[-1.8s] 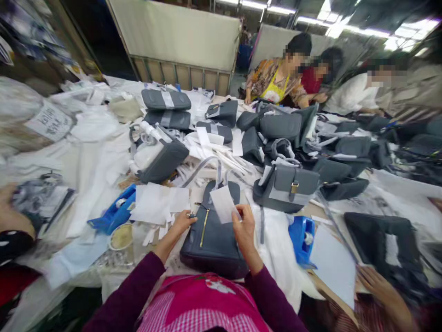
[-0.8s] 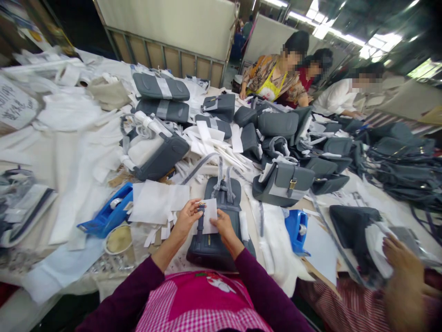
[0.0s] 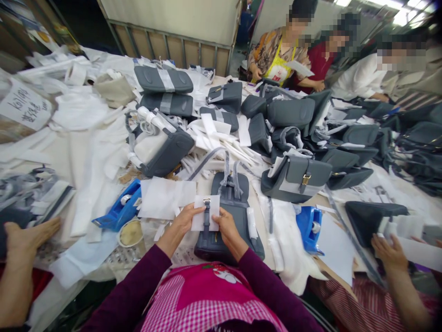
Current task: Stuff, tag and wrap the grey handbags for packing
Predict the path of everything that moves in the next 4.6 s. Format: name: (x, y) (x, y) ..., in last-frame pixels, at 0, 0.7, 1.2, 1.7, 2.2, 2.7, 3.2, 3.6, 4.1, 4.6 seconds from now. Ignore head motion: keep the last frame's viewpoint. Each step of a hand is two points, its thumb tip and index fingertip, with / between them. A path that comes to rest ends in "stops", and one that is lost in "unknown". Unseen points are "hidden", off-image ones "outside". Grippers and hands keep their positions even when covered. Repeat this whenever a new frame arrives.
grey backpack with gold zipper: (228, 226) (228, 223) (228, 226) (226, 228) (228, 230) (231, 227) (234, 223) (235, 223) (235, 227) (237, 231)
small white wrapping sheet: (206, 213) (207, 211) (208, 213) (203, 208) (204, 210) (207, 209) (210, 207) (214, 206) (213, 207) (212, 214)
left hand: (207, 208)/(208, 204) (205, 206)/(207, 206) (208, 211)/(209, 207) (209, 211)/(208, 211) (212, 214)/(207, 205) (208, 216)/(206, 205) (210, 219)/(212, 204) (209, 220)/(217, 204) (208, 221)/(216, 207) (219, 208)/(213, 204)
right hand: (211, 217)/(210, 209) (213, 216)/(212, 209) (219, 209)/(215, 215) (207, 206)/(207, 197) (209, 206)/(209, 203) (212, 208)/(214, 209) (213, 203)/(215, 206) (217, 205)/(217, 208) (213, 203)/(218, 208) (215, 202)/(221, 208)

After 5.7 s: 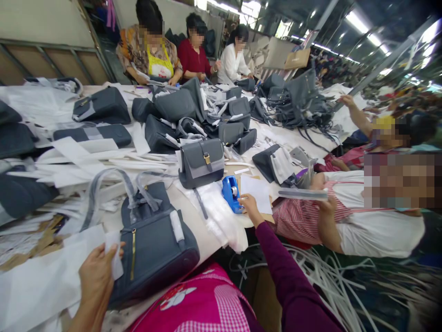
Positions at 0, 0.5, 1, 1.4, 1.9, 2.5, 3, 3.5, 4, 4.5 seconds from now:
grey backpack with gold zipper: (153, 243) (151, 250) (149, 257) (147, 262) (148, 262) (146, 262) (145, 261) (146, 259) (150, 254) (147, 263)
small white wrapping sheet: (114, 253) (114, 252) (114, 251) (111, 251) (116, 253) (107, 257) (93, 270) (96, 270) (99, 268) (102, 263)
right hand: (238, 199)/(241, 198) (247, 220)/(250, 225) (134, 241)/(139, 246) (120, 247)/(119, 251) (131, 245)/(125, 246) (116, 247)/(108, 238) (106, 275)/(106, 270) (109, 279)/(107, 277) (116, 272)/(115, 271) (104, 266)/(111, 265)

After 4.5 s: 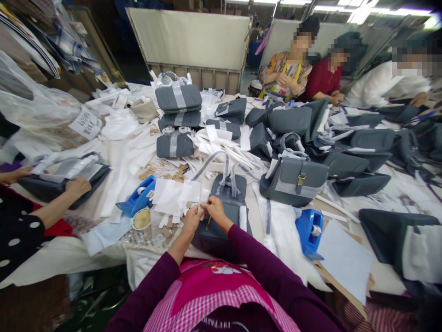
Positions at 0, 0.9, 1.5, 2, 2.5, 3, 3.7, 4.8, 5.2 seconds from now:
left hand: (205, 210)/(204, 212) (208, 214)/(205, 212) (209, 214)/(206, 213) (207, 214)/(203, 211) (203, 215)/(197, 205) (203, 216)/(202, 212) (202, 213)/(200, 204) (239, 225)/(244, 225) (246, 225)/(251, 224)
right hand: (202, 205)/(206, 208) (328, 241)/(326, 241) (325, 260)/(324, 264) (322, 269)/(321, 273) (204, 213)/(202, 217) (208, 217)/(209, 215) (205, 210)/(203, 206) (243, 226)/(247, 215) (246, 224)/(247, 215)

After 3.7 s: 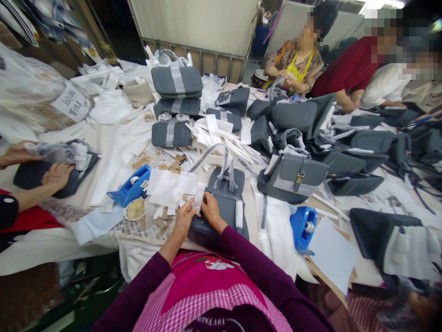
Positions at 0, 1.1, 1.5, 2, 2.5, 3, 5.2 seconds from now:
left hand: (199, 207)/(197, 197) (236, 220)/(241, 220) (242, 220)/(247, 219) (204, 199)/(203, 200) (207, 194)/(204, 195) (172, 191)/(169, 184) (157, 186)/(155, 181)
right hand: (202, 204)/(200, 200) (239, 221)/(244, 210) (243, 220)/(244, 210) (242, 215)/(243, 214) (240, 204)/(240, 201) (247, 209)/(247, 210) unknown

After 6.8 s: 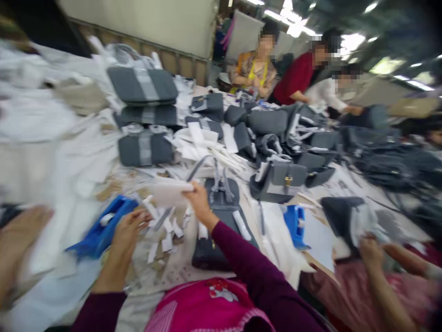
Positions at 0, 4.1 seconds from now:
left hand: (146, 216)/(144, 215) (191, 254)/(181, 247)
right hand: (181, 194)/(182, 193) (259, 242)/(258, 249)

